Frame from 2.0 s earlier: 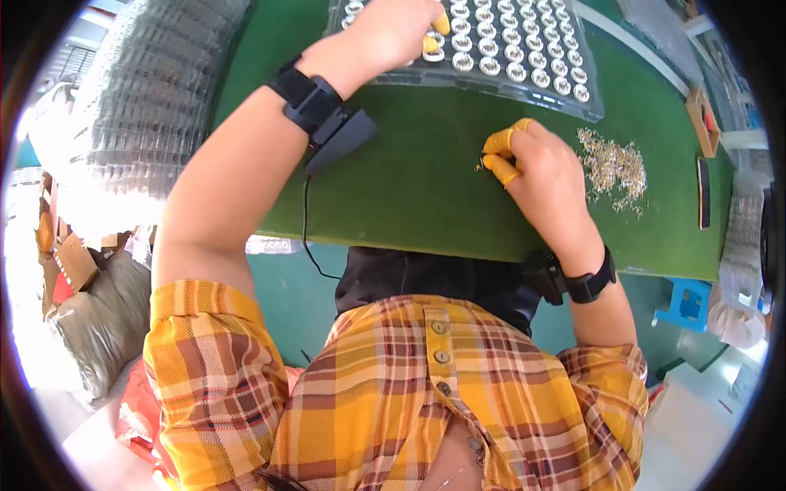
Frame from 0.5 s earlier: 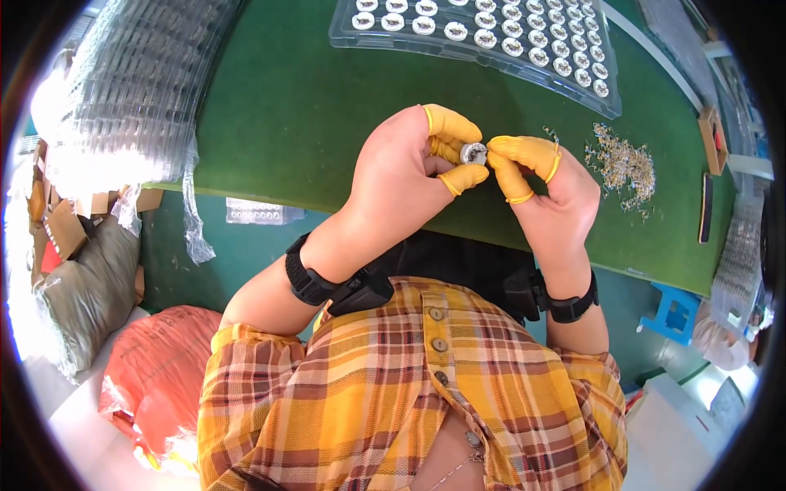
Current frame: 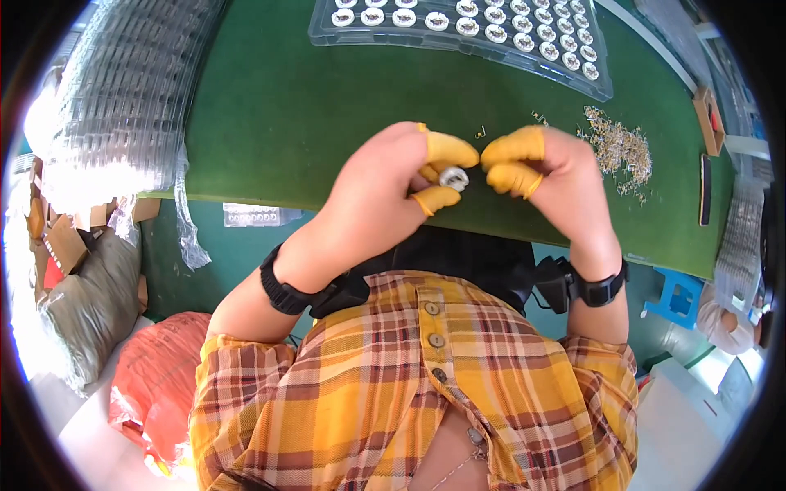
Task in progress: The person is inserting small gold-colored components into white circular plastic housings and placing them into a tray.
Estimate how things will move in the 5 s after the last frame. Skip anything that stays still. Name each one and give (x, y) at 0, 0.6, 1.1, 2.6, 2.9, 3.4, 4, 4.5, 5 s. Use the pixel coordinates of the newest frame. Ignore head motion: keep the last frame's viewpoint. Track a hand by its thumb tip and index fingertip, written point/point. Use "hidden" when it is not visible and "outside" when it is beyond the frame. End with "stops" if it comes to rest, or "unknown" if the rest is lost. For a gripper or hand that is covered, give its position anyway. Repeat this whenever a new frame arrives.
white circular plastic housing: (454, 179) (445, 129) (443, 122) (458, 135) (465, 139) (466, 64) (450, 26) (437, 1) (437, 1)
white circular plastic housing: (437, 21) (437, 21) (437, 21) (437, 21) (437, 21) (437, 21) (436, 19) (486, 124) (502, 143)
left hand: (441, 196)/(460, 152) (463, 147)/(456, 107) (452, 130)/(445, 99) (469, 157)/(459, 110) (471, 158)/(469, 112) (442, 106)/(433, 40) (437, 27)/(446, 17) (472, 134)/(494, 109) (497, 158)/(507, 124)
right hand: (493, 174)/(492, 161) (492, 143)/(490, 129) (474, 149)/(483, 131) (485, 142)/(490, 125) (482, 148)/(488, 130) (485, 64)/(490, 59) (540, 28)/(538, 23) (554, 127)/(561, 113) (551, 111)/(551, 99)

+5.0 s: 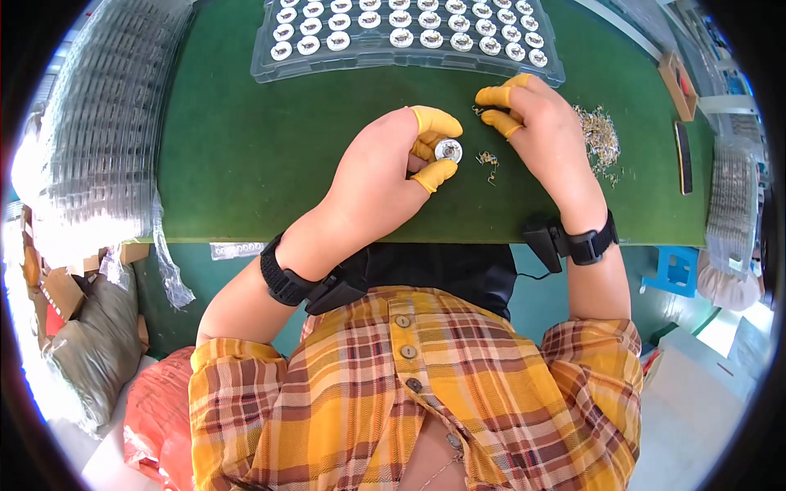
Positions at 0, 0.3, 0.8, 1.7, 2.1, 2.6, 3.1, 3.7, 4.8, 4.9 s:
white circular plastic housing: (448, 151) (438, 143) (432, 144) (443, 156) (440, 163) (436, 187) (402, 153) (408, 132) (432, 150) (430, 151)
left hand: (446, 166)/(451, 131) (444, 154)/(441, 125) (436, 160)/(427, 120) (445, 172)/(440, 135) (444, 179)/(444, 127) (431, 195)/(463, 154) (414, 171)/(412, 131) (423, 148)/(413, 114) (434, 168)/(425, 127) (433, 169)/(424, 128)
right hand: (498, 108)/(496, 96) (498, 117)/(495, 104) (460, 141)/(458, 120) (465, 154)/(467, 139) (463, 166)/(460, 152) (456, 182)/(459, 169) (491, 119)/(490, 111) (454, 145)/(451, 126) (455, 148)/(458, 133) (454, 149)/(457, 134)

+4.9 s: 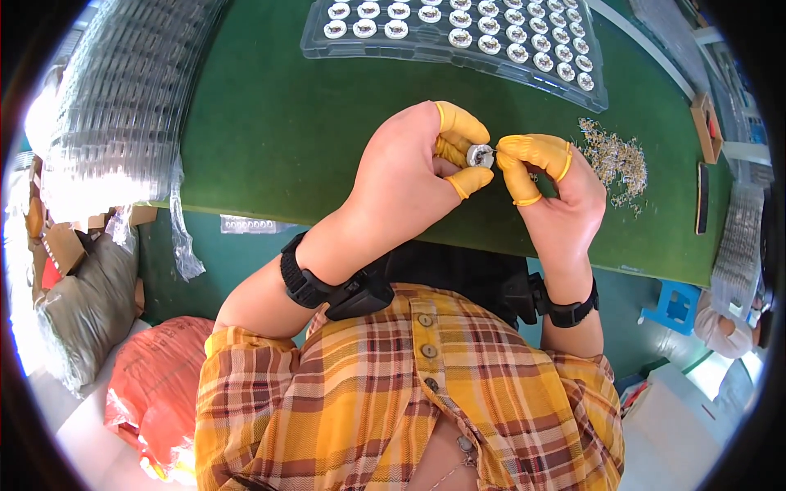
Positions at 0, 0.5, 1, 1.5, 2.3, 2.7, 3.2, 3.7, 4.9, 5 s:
white circular plastic housing: (480, 156) (481, 160) (482, 168) (452, 39) (429, 33) stops
white circular plastic housing: (395, 29) (395, 29) (395, 29) (395, 29) (395, 16) (432, 32) (463, 127) (476, 152) (483, 177) (483, 178)
left hand: (478, 174)/(476, 132) (479, 176)/(476, 138) (475, 177)/(496, 134) (408, 91)/(411, 57) (374, 11)/outside (429, 40)/(432, 19) (464, 134)/(468, 105) (476, 168)/(472, 125) (482, 193)/(480, 150) (482, 197)/(481, 153)
right hand: (503, 159)/(511, 145) (505, 162)/(511, 146) (503, 167)/(506, 150) (464, 41)/(476, 36) (541, 171)/(544, 159) (543, 169)/(544, 153) (542, 154)/(546, 144) (518, 158)/(519, 137) (505, 178)/(511, 161) (504, 183)/(510, 167)

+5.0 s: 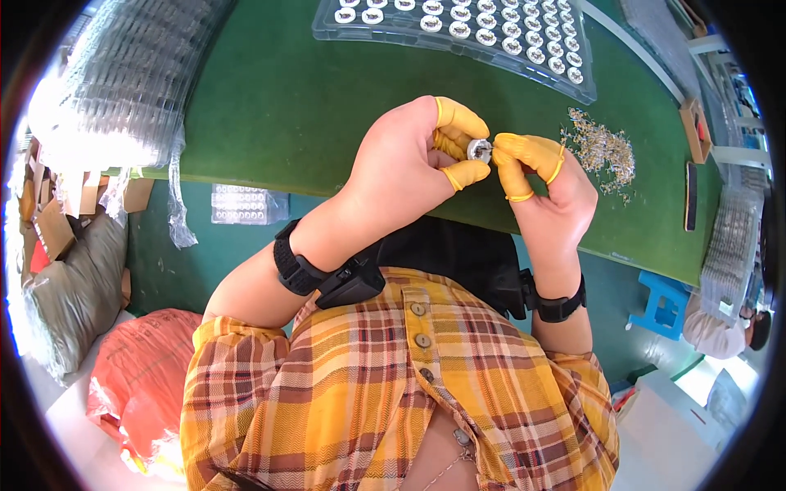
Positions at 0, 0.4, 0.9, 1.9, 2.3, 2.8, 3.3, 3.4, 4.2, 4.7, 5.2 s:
white circular plastic housing: (479, 151) (503, 192) (448, 220) (477, 99) (493, 93) (507, 112) (492, 122) (482, 115) (414, 92) (418, 95) (431, 102)
left hand: (478, 170)/(477, 129) (488, 203)/(518, 158) (445, 225)/(463, 195) (477, 124)/(485, 95) (487, 120)/(497, 91) (502, 126)/(506, 99) (490, 140)/(487, 103) (482, 134)/(480, 97) (431, 115)/(420, 76) (437, 119)/(424, 84) (437, 132)/(438, 86)
right hand: (499, 157)/(505, 140) (513, 189)/(524, 172) (531, 180)/(527, 168) (540, 136)/(543, 129) (550, 134)/(552, 128) (552, 137)/(557, 129) (545, 131)/(547, 126) (537, 129)/(538, 118) (448, 90)/(447, 68) (447, 95)/(449, 77) (454, 111)/(455, 93)

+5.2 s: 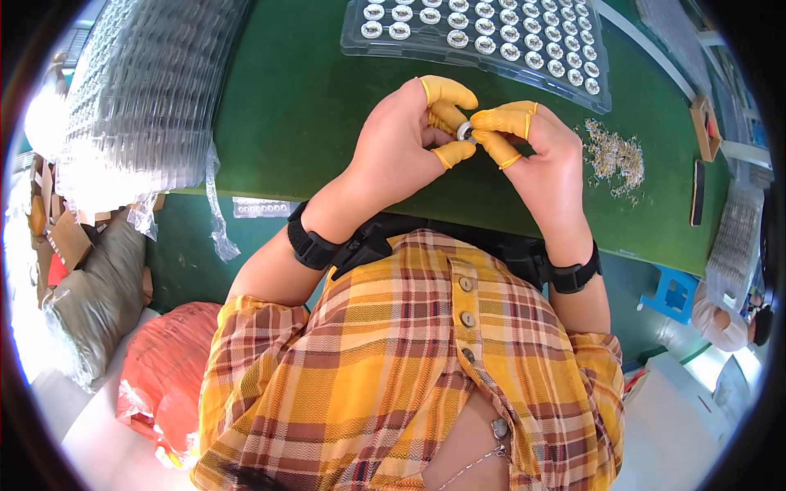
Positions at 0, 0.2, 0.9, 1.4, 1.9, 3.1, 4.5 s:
white circular plastic housing: (464, 130) (470, 132) (433, 34) stops
white circular plastic housing: (430, 16) (430, 16) (430, 16) (436, 17) (465, 92) (492, 146) (501, 149)
left hand: (466, 149)/(466, 106) (470, 150)/(476, 105) (398, 57)/(402, 29) (423, 18)/(441, 9) (452, 103)/(470, 76) (488, 160)/(488, 128) (502, 163)/(499, 135)
right hand: (483, 132)/(484, 118) (486, 134)/(489, 119) (442, 30)/(457, 27) (564, 131)/(565, 121) (563, 153)/(563, 140) (513, 143)/(517, 128) (518, 154)/(525, 143)

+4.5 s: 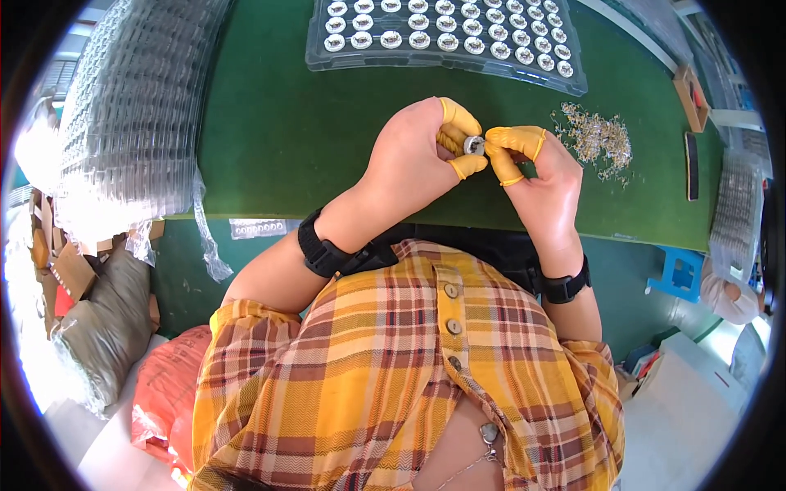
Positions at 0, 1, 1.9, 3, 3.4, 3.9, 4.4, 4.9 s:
white circular plastic housing: (474, 146) (484, 161) (444, 137) (450, 131) (454, 135) (461, 144) (438, 69) (393, 23)
left hand: (478, 160)/(471, 132) (480, 176)/(493, 135) (446, 149)/(450, 118) (458, 147)/(451, 112) (462, 152)/(455, 117) (460, 161)/(468, 120) (411, 90)/(411, 50) (377, 4)/outside
right hand: (492, 148)/(497, 136) (499, 163)/(502, 153) (525, 136)/(525, 128) (477, 129)/(478, 112) (476, 135)/(476, 122) (475, 146)/(477, 130) (449, 69)/(455, 64) (434, 21)/(444, 19)

